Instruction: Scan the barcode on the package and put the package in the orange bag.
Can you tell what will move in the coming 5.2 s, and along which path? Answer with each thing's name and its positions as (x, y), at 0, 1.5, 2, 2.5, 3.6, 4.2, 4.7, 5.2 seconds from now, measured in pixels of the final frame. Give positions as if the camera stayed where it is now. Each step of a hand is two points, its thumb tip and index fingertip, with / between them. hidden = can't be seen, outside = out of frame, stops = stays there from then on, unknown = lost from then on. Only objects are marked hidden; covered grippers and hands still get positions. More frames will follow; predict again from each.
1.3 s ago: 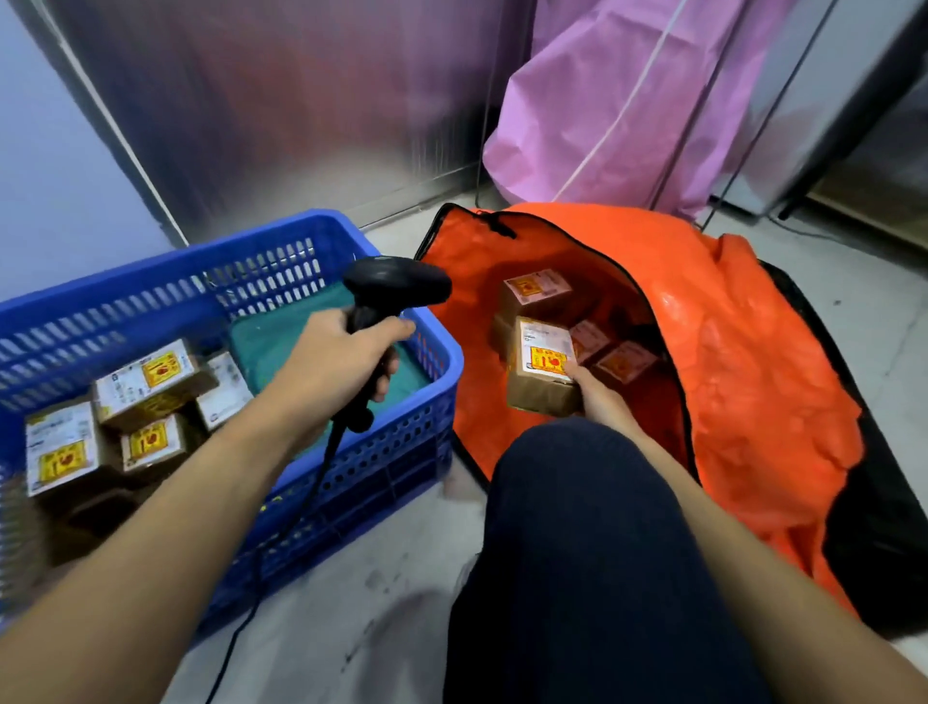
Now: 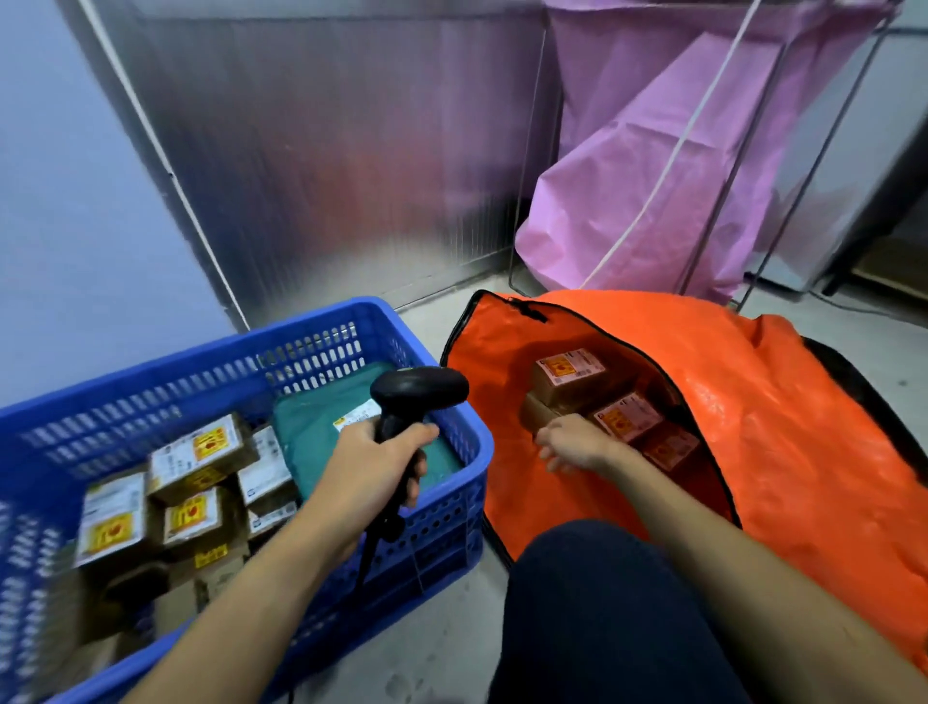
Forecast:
black handheld barcode scanner: (410, 404) outside outside outside outside (30, 533) (66, 532) (56, 533)
cardboard box with two fragile stickers: hidden hidden hidden (214, 567) (152, 479) (208, 478) (241, 467) (253, 440)
left hand: (434, 428)/(421, 451) outside (24, 520)/(46, 544) (29, 511)/(38, 532) (49, 486)/(94, 505) (89, 491)/(132, 509) (123, 501)/(178, 514) (103, 495)/(184, 504)

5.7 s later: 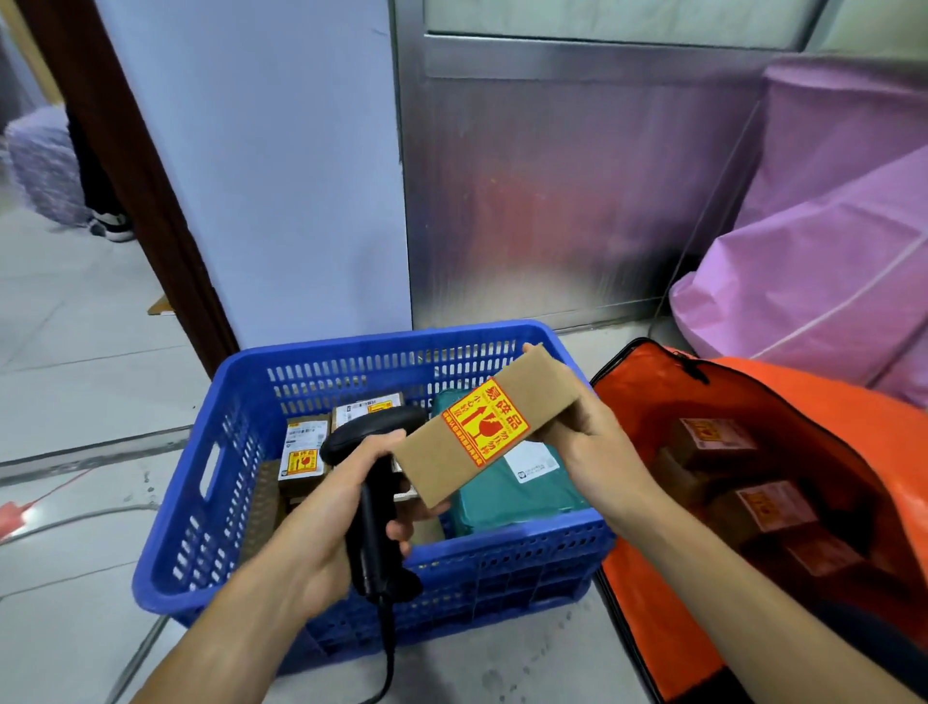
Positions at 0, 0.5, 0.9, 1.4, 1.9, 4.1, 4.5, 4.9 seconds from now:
black handheld barcode scanner: (371, 450) (348, 432) (374, 422) (364, 420) (365, 427) (609, 428) (623, 442) (611, 422)
cardboard box with two fragile stickers: (486, 424) (447, 378) (493, 374) (519, 383) (519, 396) (674, 479) (724, 585) (724, 585)
left hand: (409, 431)/(444, 458) (405, 427)/(419, 435) (413, 425)/(410, 448) (406, 437)/(398, 463) (408, 447)/(390, 475) (606, 423)/(608, 450) (622, 441)/(627, 470) (608, 419)/(613, 451)
right hand: (535, 424)/(517, 363) (473, 398)/(465, 391) (473, 422)/(494, 398) (492, 427)/(521, 401) (501, 441)/(542, 423) (726, 493)/(709, 516) unknown

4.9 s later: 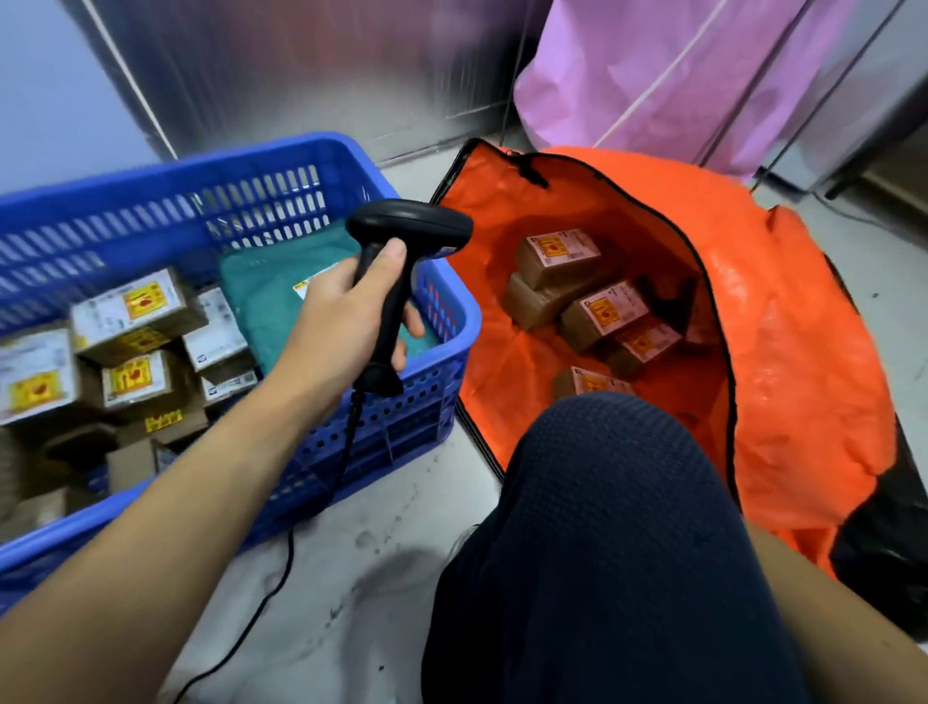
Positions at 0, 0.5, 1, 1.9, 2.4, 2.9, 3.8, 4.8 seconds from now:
black handheld barcode scanner: (402, 244) outside outside outside outside outside outside outside
cardboard box with two fragile stickers: (46, 511) (46, 511) (46, 511) (55, 526) (75, 514) (47, 404) (276, 243) (281, 331)
left hand: (395, 241)/(413, 285) outside outside outside outside outside outside outside

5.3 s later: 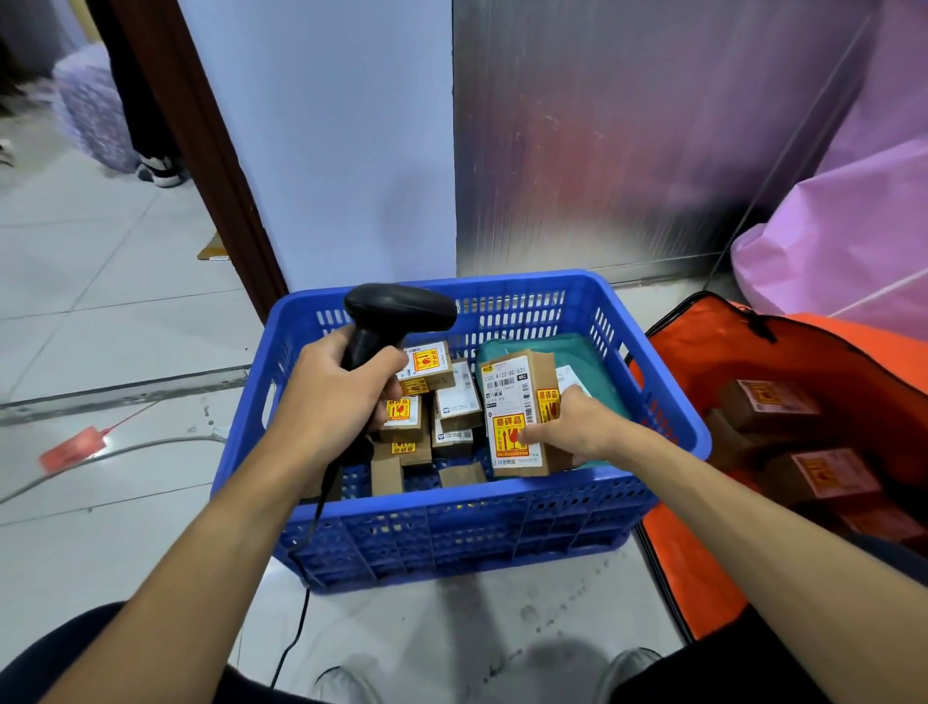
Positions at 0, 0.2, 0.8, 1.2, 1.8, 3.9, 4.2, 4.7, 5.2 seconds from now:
black handheld barcode scanner: (392, 321) (380, 320) (385, 324) (390, 325) (390, 314) (669, 381) (700, 389) stops
cardboard box with two fragile stickers: (522, 414) (524, 372) (531, 344) (530, 345) (523, 319) (781, 539) (783, 531) (773, 525) (765, 519)
left hand: (397, 344)/(402, 347) (402, 349)/(396, 355) (411, 348)/(402, 374) (413, 351)/(402, 380) (417, 341)/(411, 361) (682, 392)/(662, 408) (710, 398)/(708, 416) (707, 396)/(708, 418) (709, 398)/(696, 421)
right hand: (514, 437)/(547, 416) (514, 393)/(550, 375) (520, 366)/(556, 353) (519, 366)/(556, 352) (514, 347)/(548, 323) (805, 560)/(781, 564) (783, 542)/(774, 546) unknown

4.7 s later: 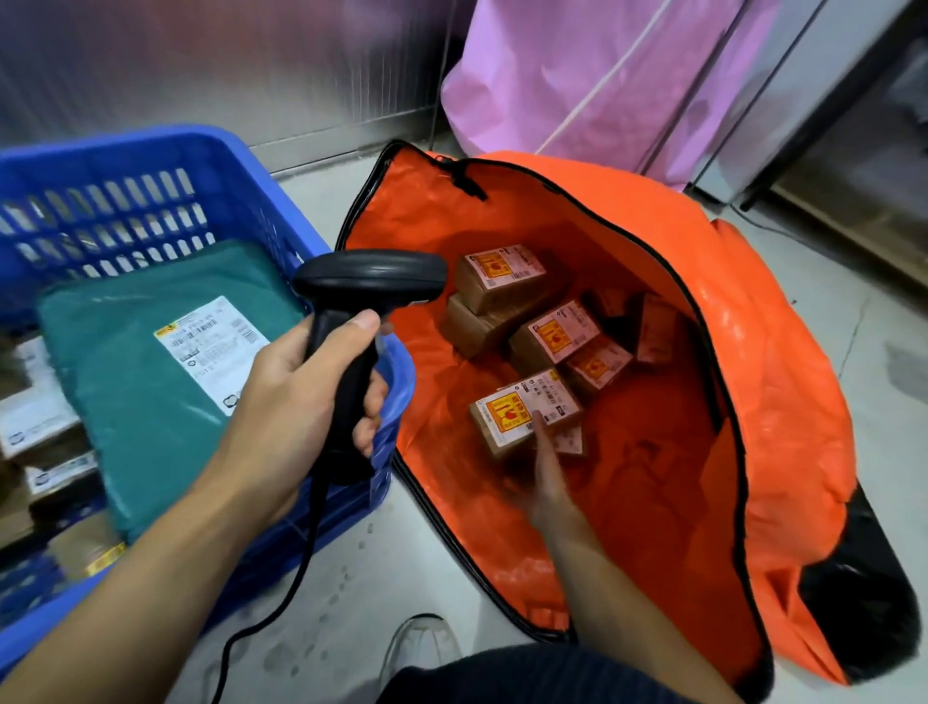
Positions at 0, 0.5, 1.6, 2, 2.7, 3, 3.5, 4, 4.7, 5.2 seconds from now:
black handheld barcode scanner: (360, 300) (354, 302) (255, 279) hidden hidden hidden hidden hidden hidden hidden
cardboard box with two fragile stickers: (519, 417) (514, 407) (580, 330) stops
left hand: (371, 311)/(389, 343) (362, 319)/(374, 354) (289, 301)/(282, 347) unknown

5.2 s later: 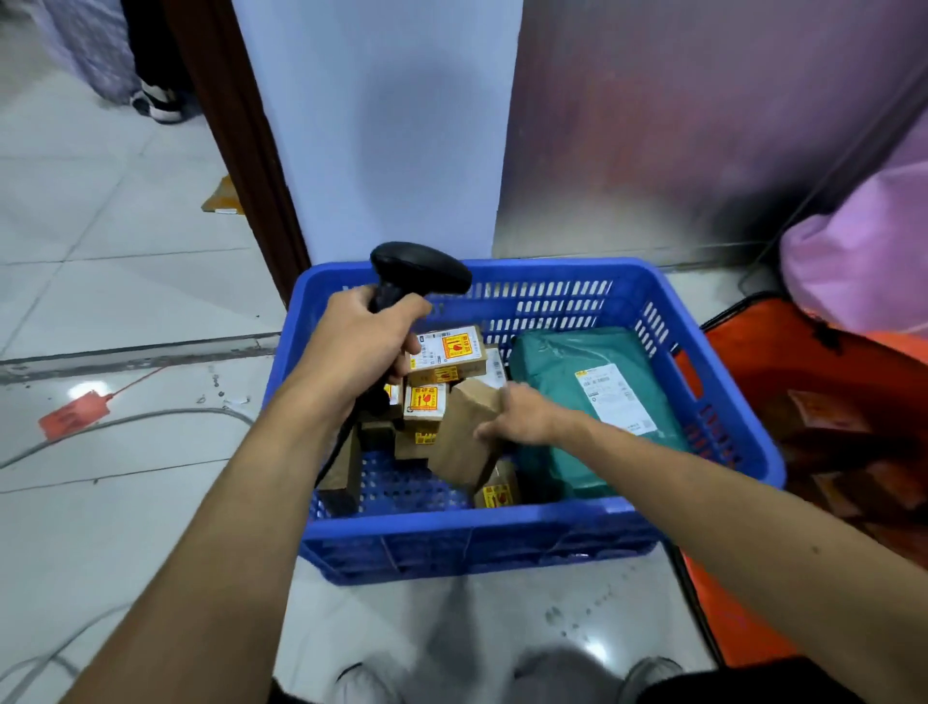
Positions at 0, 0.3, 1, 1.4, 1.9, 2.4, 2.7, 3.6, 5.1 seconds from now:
black handheld barcode scanner: (415, 277) (438, 289) (597, 454) (544, 397) (510, 392) (474, 384) (515, 408) (515, 416) (544, 413)
cardboard box with white label and handwriting: (467, 433) (605, 383) (671, 517) (648, 451) (644, 427) (664, 385) (688, 376) (678, 379) (699, 381)
left hand: (422, 300)/(416, 318) (448, 318)/(444, 337) (620, 489)/(609, 477) (635, 478)/(565, 431) (597, 438)/(553, 407) (531, 402)/(539, 440) (570, 434)/(555, 462) (571, 439)/(553, 482) (589, 443)/(580, 465)
right hand: (473, 433)/(492, 425) (639, 370)/(653, 382) (710, 428)/(682, 437) (722, 413)/(657, 399) (672, 434)/(601, 429) (651, 426)/(662, 407) (668, 409)/(700, 395) (658, 418)/(694, 399) (687, 416)/(717, 396)

